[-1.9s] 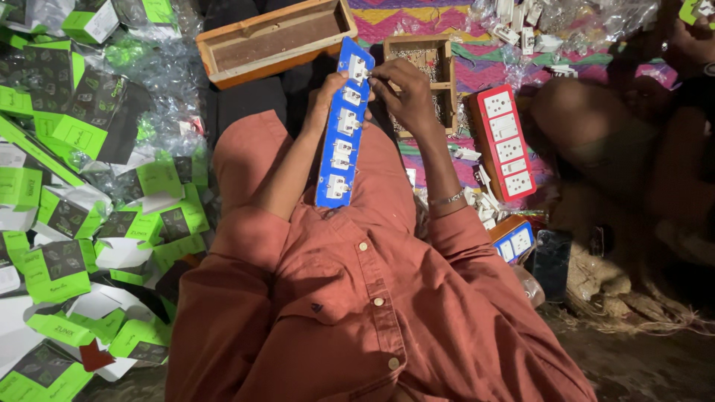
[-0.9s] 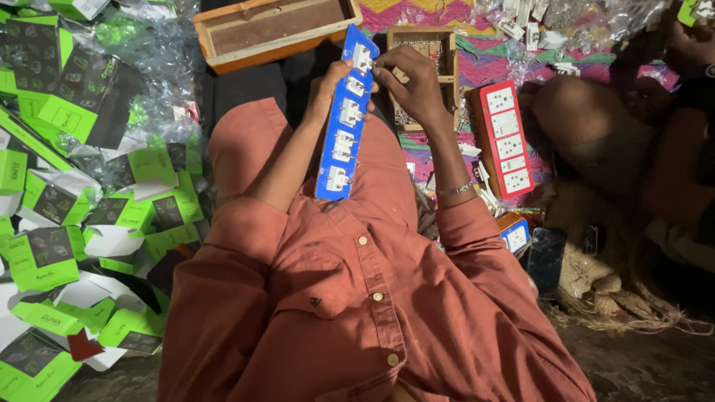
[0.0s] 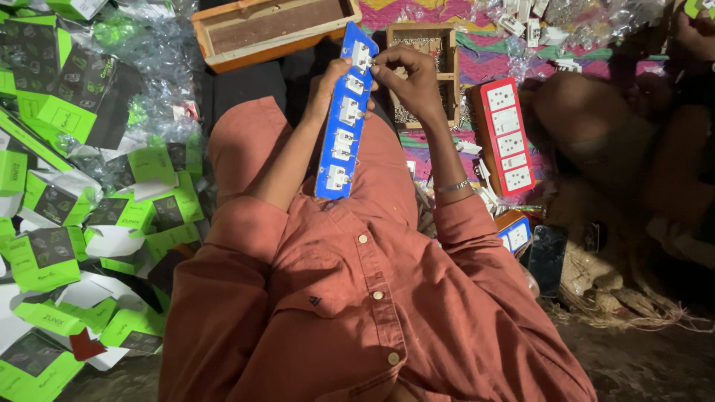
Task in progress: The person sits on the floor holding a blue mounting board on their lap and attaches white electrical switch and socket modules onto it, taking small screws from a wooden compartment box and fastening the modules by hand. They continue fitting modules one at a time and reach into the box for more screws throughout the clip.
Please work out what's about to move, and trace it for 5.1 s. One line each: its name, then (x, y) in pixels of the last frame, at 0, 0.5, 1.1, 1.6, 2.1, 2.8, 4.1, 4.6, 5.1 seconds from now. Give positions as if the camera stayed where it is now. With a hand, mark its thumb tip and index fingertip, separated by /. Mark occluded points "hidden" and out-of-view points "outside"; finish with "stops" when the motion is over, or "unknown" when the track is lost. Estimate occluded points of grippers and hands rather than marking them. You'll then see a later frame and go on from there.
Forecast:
right hand: (375, 68)/(376, 65) (376, 68)/(379, 63) (378, 70)/(378, 61) (378, 69)/(378, 63) (376, 74)/(380, 64) (378, 69)/(379, 63) (380, 52)/(384, 73) (384, 56)/(377, 63) (377, 70)/(380, 64)

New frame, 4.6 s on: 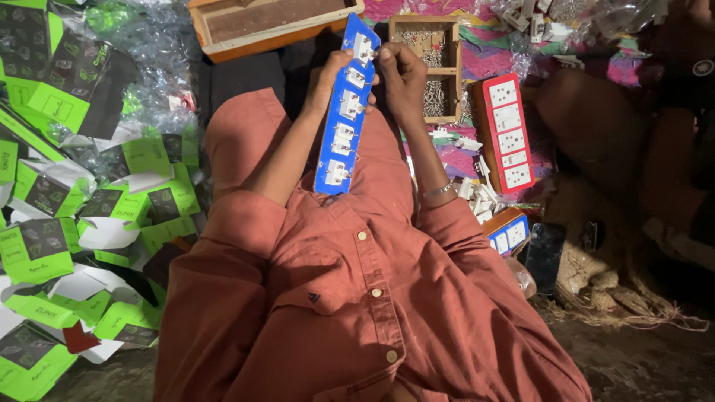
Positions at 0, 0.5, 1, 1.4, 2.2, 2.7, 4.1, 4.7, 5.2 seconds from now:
right hand: (384, 49)/(377, 56) (377, 63)/(380, 57) (379, 61)/(381, 53) (378, 62)/(378, 54) (379, 60)/(376, 56) (378, 63)/(376, 58) (376, 59)/(378, 54) (370, 62)/(375, 57) (396, 65)/(400, 69)

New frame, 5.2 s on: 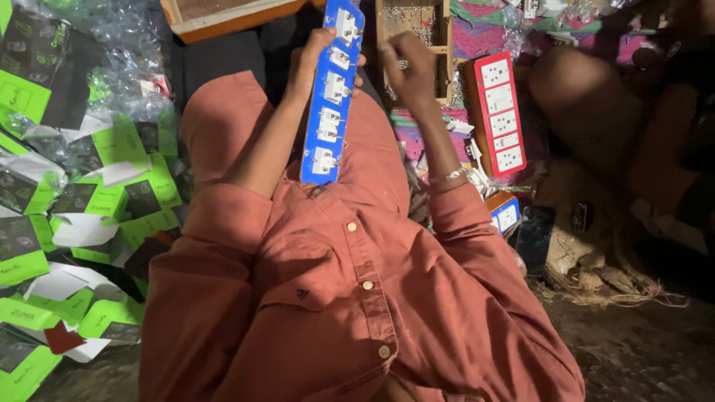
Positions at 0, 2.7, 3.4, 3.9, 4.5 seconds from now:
left hand: (327, 28)/(353, 46) (327, 27)/(358, 45) (323, 26)/(361, 41) (321, 25)/(371, 41) (326, 30)/(374, 57)
right hand: (382, 44)/(387, 49) (409, 10)/(416, 7) (366, 34)/(354, 32) (366, 51)/(361, 50) (377, 56)/(384, 63)

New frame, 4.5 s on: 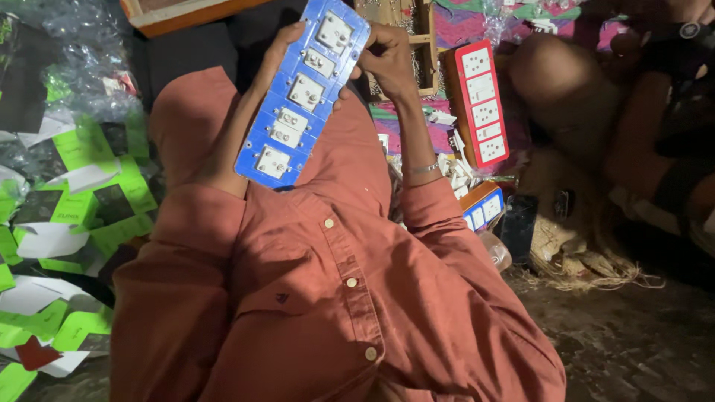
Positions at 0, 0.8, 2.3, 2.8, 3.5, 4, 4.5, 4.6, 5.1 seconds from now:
left hand: (296, 22)/(348, 50) (304, 29)/(353, 53) (351, 35)/outside (382, 77)/(348, 24) (387, 94)/(361, 36) (384, 93)/(358, 36) (342, 42)/outside (327, 35)/(309, 6) outside/(278, 0)
right hand: (351, 49)/(359, 56) (417, 66)/(418, 55) (415, 41)/(415, 34) (421, 24)/(420, 23) (366, 25)/(379, 20) (361, 30)/outside (429, 25)/(426, 32) (427, 31)/(428, 33) (379, 11)/(391, 6)

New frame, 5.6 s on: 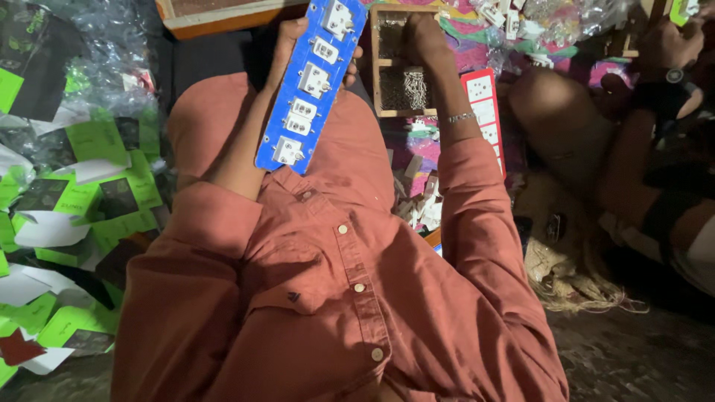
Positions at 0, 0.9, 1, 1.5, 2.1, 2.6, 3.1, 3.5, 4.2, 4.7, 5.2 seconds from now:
right hand: (395, 36)/(402, 33) (392, 33)/(391, 32) (381, 38)/(380, 37) (369, 32)/(358, 36) (363, 39)/(357, 37) (357, 42)/(354, 34) (359, 45)/(357, 34) (357, 46)/(355, 43) (355, 46)/(356, 35) (351, 54)/(358, 40) (348, 55)/(351, 57)

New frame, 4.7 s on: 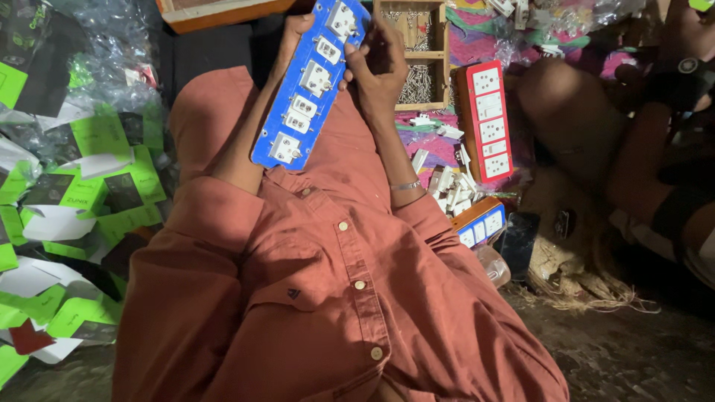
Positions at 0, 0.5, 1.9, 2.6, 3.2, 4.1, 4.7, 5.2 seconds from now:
left hand: (308, 14)/(355, 23) (305, 16)/(356, 24) (317, 22)/(355, 47) (338, 26)/(356, 53) (398, 84)/(377, 37) (400, 106)/(382, 71) (399, 106)/(383, 71) (377, 53)/(378, 54)
right hand: (352, 48)/(359, 33) (348, 48)/(352, 51) (362, 46)/(369, 33) (390, 29)/(388, 27) (427, 56)/(393, 40) (419, 69)/(399, 59) (420, 67)/(398, 59) (406, 69)/(377, 57)

